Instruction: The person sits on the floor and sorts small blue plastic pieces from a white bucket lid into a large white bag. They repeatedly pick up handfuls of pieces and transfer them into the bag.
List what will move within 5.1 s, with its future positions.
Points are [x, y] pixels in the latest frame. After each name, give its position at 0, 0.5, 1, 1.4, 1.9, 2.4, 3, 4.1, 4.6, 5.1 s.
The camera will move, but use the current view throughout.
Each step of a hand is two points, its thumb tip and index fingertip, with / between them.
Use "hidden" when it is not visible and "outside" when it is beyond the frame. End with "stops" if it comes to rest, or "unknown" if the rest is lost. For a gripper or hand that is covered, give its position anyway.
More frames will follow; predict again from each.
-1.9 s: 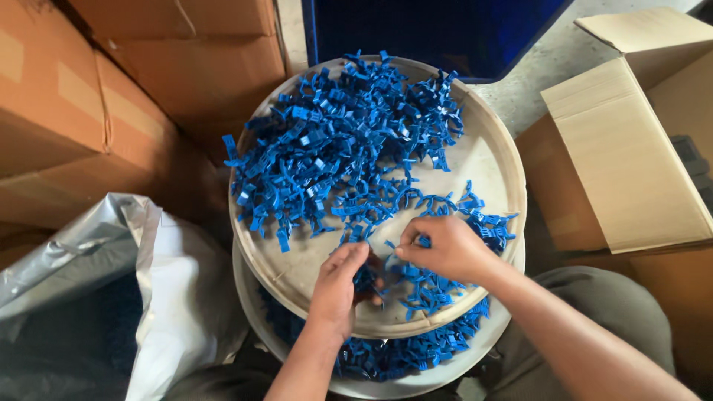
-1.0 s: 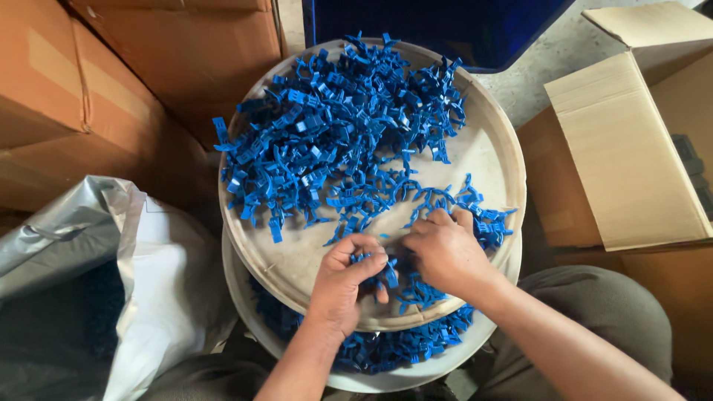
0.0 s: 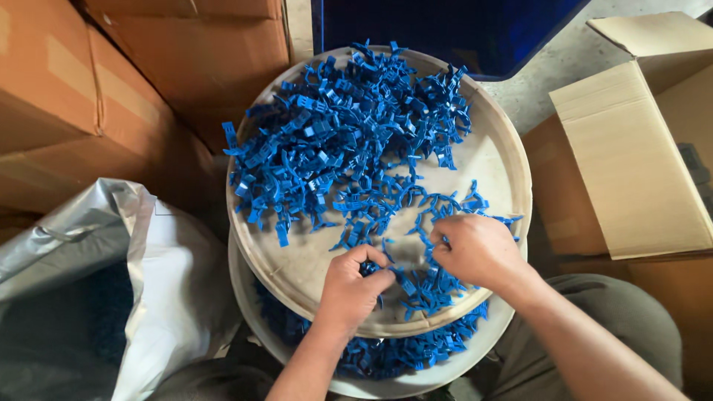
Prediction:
handful of blue plastic pieces: [370, 271] [373, 268] [374, 267] [373, 269] [382, 294] [375, 283] outside hidden hidden hidden
left hand: [394, 274]/[387, 270] [394, 258]/[393, 256] [396, 261]/[394, 259] [395, 256]/[394, 256] [384, 266]/[388, 264] [391, 280]/[392, 269] outside [355, 305]/[343, 280] [337, 269]/[330, 258] [350, 260]/[344, 252]
right hand: [440, 250]/[438, 242] [431, 247]/[422, 242] [440, 242]/[441, 236] [471, 267]/[475, 263] [399, 304]/[404, 294] [418, 271]/[401, 243] [489, 212]/[466, 200] [461, 246]/[468, 213] [358, 246]/[353, 201] [411, 261]/[413, 242]

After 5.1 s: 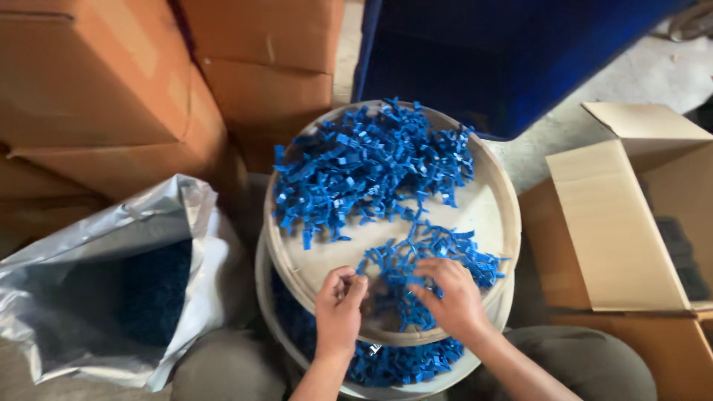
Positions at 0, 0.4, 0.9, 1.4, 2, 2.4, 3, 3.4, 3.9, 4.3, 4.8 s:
handful of blue plastic pieces: hidden hidden [394, 315] [389, 297] [382, 299] [392, 307] [398, 314] [383, 303] [384, 300] [378, 303] [373, 298]
left hand: [364, 281]/[359, 274] [407, 310]/[388, 277] [393, 306]/[398, 311] [396, 296]/[399, 286] [386, 287]/[392, 285] [411, 304]/[405, 295] [394, 320]/[395, 314] [389, 298]/[393, 295] [402, 295]/[400, 290] [388, 306]/[392, 295] [385, 298]/[389, 294]
right hand: [418, 288]/[422, 272] [431, 272]/[421, 270] [410, 299]/[417, 287] [398, 322]/[399, 305] [431, 264]/[432, 249] [430, 281]/[433, 274] [405, 321]/[404, 299] [417, 270]/[418, 260] [415, 276]/[419, 268] [411, 310]/[414, 304] [405, 263]/[402, 250]

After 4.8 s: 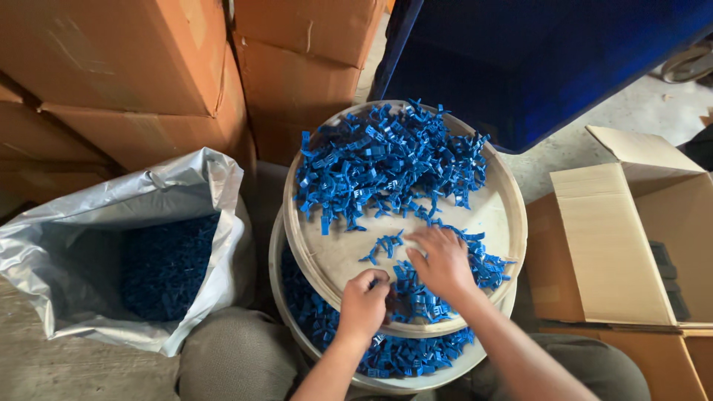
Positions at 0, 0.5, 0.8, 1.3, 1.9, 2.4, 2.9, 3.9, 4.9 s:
handful of blue plastic pieces: [375, 285] [378, 284] [374, 285] [387, 290] [401, 312] [358, 277] hidden hidden hidden
left hand: [387, 286]/[391, 282] [395, 280]/[395, 281] [393, 276]/[391, 278] [405, 292]/[404, 294] [399, 319]/[397, 314] [364, 262]/[361, 261] [376, 264]/[375, 267] [379, 269]/[384, 275] [390, 274]/[381, 264]
right hand: [409, 253]/[407, 240] [407, 255]/[410, 247] [417, 254]/[423, 250] [409, 315]/[416, 310] [416, 311]/[410, 304] [454, 287]/[448, 271] [420, 218]/[423, 195] [419, 296]/[417, 287] [413, 294]/[409, 273]

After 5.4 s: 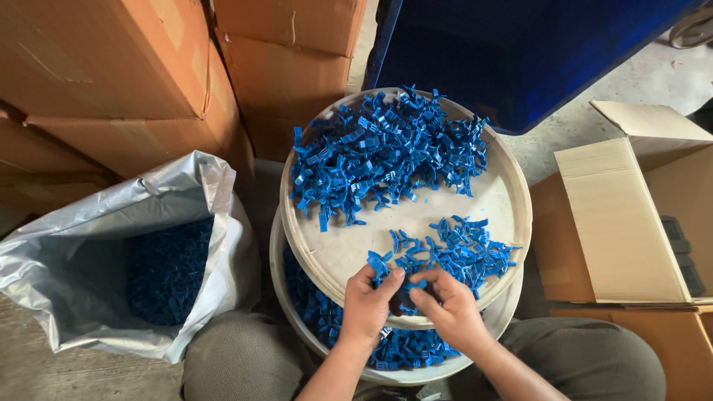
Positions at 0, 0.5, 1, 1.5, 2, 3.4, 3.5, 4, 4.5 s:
handful of blue plastic pieces: [381, 271] [399, 278] [415, 308] [415, 301] [415, 300] [385, 274] [383, 275] [365, 264] [123, 280]
small heap of blue plastic clips: hidden hidden hidden hidden hidden [443, 261] [443, 261] [443, 261] [410, 261]
left hand: [400, 273]/[400, 274] [407, 287]/[399, 282] [424, 328]/[412, 318] [426, 310]/[410, 308] [414, 299]/[417, 307] [379, 264]/[384, 256] [380, 263]/[383, 254] [379, 262]/[375, 251] [127, 260]/[112, 257]
right hand: [415, 291]/[415, 281] [426, 282]/[431, 253] [418, 306]/[419, 296] [431, 280]/[432, 283] [436, 274]/[432, 274] [473, 298]/[471, 293] [458, 314]/[458, 307] [453, 258]/[459, 237] [428, 289]/[427, 245]

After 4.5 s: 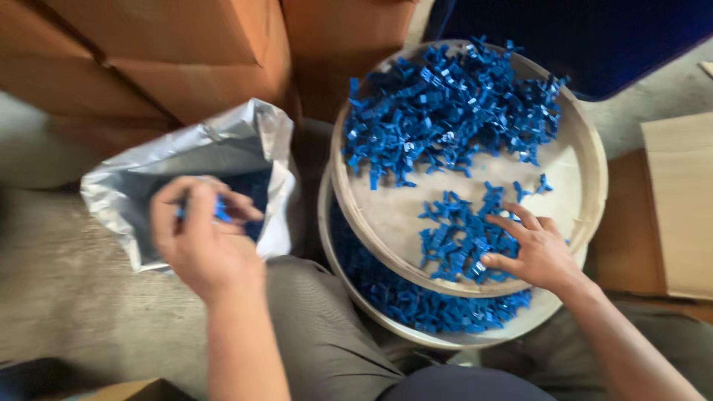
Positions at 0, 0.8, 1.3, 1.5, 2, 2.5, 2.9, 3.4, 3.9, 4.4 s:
small heap of blue plastic clips: [466, 236] [467, 251] [460, 295] [445, 302] hidden hidden hidden hidden hidden hidden
small heap of blue plastic clips: hidden hidden [465, 210] [465, 210] [465, 210] [449, 215] [459, 231] [457, 242] [464, 231] [467, 238]
left hand: [216, 192]/[204, 188] [465, 248]/[446, 216] [474, 260]/[463, 247] [474, 263]/[462, 249] [467, 247]/[464, 239] [423, 215]/[410, 199] [427, 220]/[416, 196] [443, 222]/[433, 205] [447, 236]/[442, 236] [442, 239]/[446, 221]
right hand: [484, 264]/[489, 220] [472, 278]/[473, 236] [469, 319]/[456, 300] [478, 332]/[459, 316] [492, 309]/[481, 297] [440, 233]/[434, 201] [500, 211]/[494, 193] [468, 214]/[475, 204] [459, 275]/[457, 262] [505, 243]/[511, 225]

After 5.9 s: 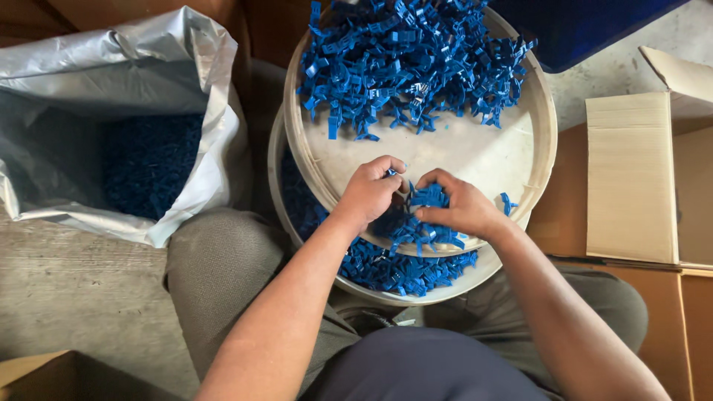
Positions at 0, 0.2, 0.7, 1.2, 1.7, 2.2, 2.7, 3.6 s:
small heap of blue plastic clips: [423, 217] [420, 217] [401, 248] [404, 263] hidden hidden hidden hidden
few blue plastic pieces: [392, 173] [392, 175] [390, 169] [364, 142] [364, 146] [368, 150] [379, 150] [386, 162]
small bunch of blue plastic clips: hidden hidden [467, 214] [467, 214] [467, 214] [467, 214] [449, 218] [437, 231]
left hand: [400, 179]/[406, 174] [402, 179]/[407, 174] [398, 173]/[404, 167] [374, 145]/[378, 137] [373, 150]/[377, 142] [378, 151]/[382, 143] [387, 155]/[392, 148] [396, 164]/[399, 159]
right hand: [419, 218]/[421, 188] [414, 226]/[413, 188] [409, 260]/[398, 235] [407, 218]/[403, 197] [386, 241]/[388, 220] [399, 269]/[388, 246] [434, 219]/[435, 200] [426, 252]/[424, 222]

